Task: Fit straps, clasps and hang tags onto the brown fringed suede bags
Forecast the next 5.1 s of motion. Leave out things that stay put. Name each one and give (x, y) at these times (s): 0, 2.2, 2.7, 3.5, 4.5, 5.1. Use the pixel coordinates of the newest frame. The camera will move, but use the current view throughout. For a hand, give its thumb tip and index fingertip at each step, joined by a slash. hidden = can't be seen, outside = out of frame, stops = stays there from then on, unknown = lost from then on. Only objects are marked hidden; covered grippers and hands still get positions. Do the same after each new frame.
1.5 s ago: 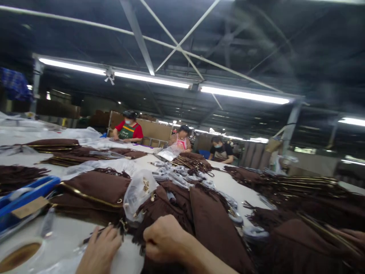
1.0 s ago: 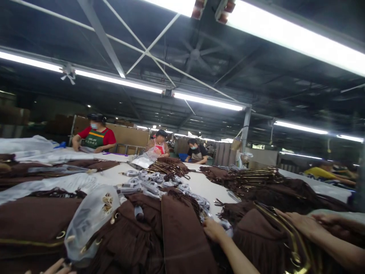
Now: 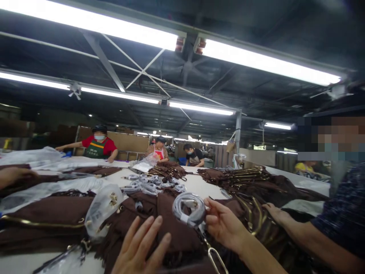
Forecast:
coiled plastic-wrapped strap with gold clasps: (189, 209) (202, 254) (217, 267) outside outside outside
left hand: (151, 253)/(167, 240) (203, 241)/(202, 254) (215, 251)/(217, 260) (231, 271)/outside outside (194, 273)/outside
right hand: (204, 201)/(205, 207) (209, 247)/(206, 247) (219, 252)/(220, 249) outside outside outside

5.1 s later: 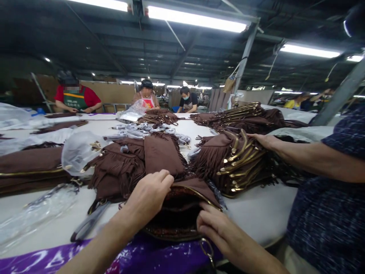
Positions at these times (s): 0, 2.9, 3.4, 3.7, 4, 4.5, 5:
brown fringed suede bag: (180, 207) (172, 207) (166, 207) (165, 205) (158, 203) (156, 208) (158, 208)
coiled plastic-wrapped strap with gold clasps: (212, 263) outside outside (215, 270) (209, 250) (198, 236) (199, 236)
right hand: (201, 224)/(203, 237) (209, 217)/(206, 223) (205, 212)/(197, 209) (201, 208)/(195, 206) (198, 211)/(197, 209) (202, 215)/(198, 208) (199, 208)/(199, 210)

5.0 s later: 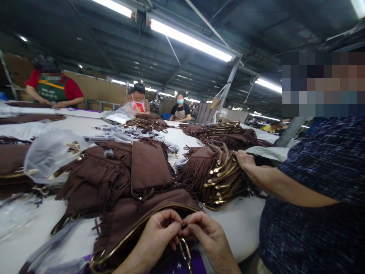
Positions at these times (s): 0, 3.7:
brown fringed suede bag: (145, 225) (158, 239)
left hand: (185, 224)/(181, 226) outside
right hand: (187, 224)/(187, 225) outside

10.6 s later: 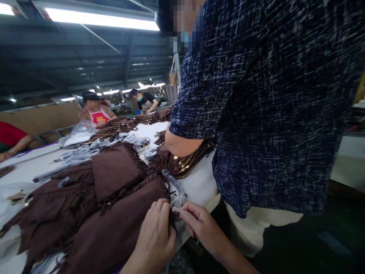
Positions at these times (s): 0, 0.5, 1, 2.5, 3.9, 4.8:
brown fringed suede bag: (117, 228) (115, 226) (115, 226) (115, 224) (112, 223) (120, 216)
brown paper hang tag with white string: (191, 234) (174, 209) (170, 205) (191, 222) (190, 227) (166, 200)
left hand: (167, 224)/(174, 212) (164, 205)/(168, 206) (165, 207)/(169, 207) (170, 195)/(172, 199) (167, 194)/(164, 197) (160, 194)/(158, 202)
right hand: (179, 210)/(183, 222) (175, 206)/(173, 216) (173, 205)/(173, 215) (169, 193)/(171, 200) (175, 206)/(176, 208) (175, 199)/(164, 196)

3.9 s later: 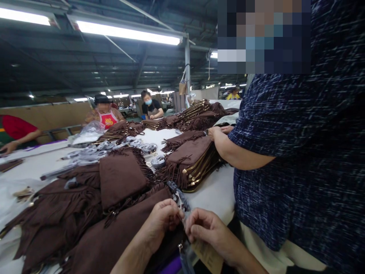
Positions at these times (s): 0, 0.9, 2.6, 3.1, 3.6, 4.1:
brown fringed suede bag: (117, 236) (127, 226) outside outside stops
brown fringed suede bag: (123, 179) (123, 179) (123, 179) (123, 180) (65, 180) (93, 240)
brown paper hang tag with white string: (206, 255) (177, 216) hidden hidden hidden hidden
left hand: (180, 210)/(175, 213) (173, 210)/(168, 218) outside/(12, 148) (107, 172)/(106, 169) (88, 168)/(102, 168) (149, 266)/(141, 254)
right hand: (189, 227)/(189, 229) (187, 217)/(174, 211) unknown

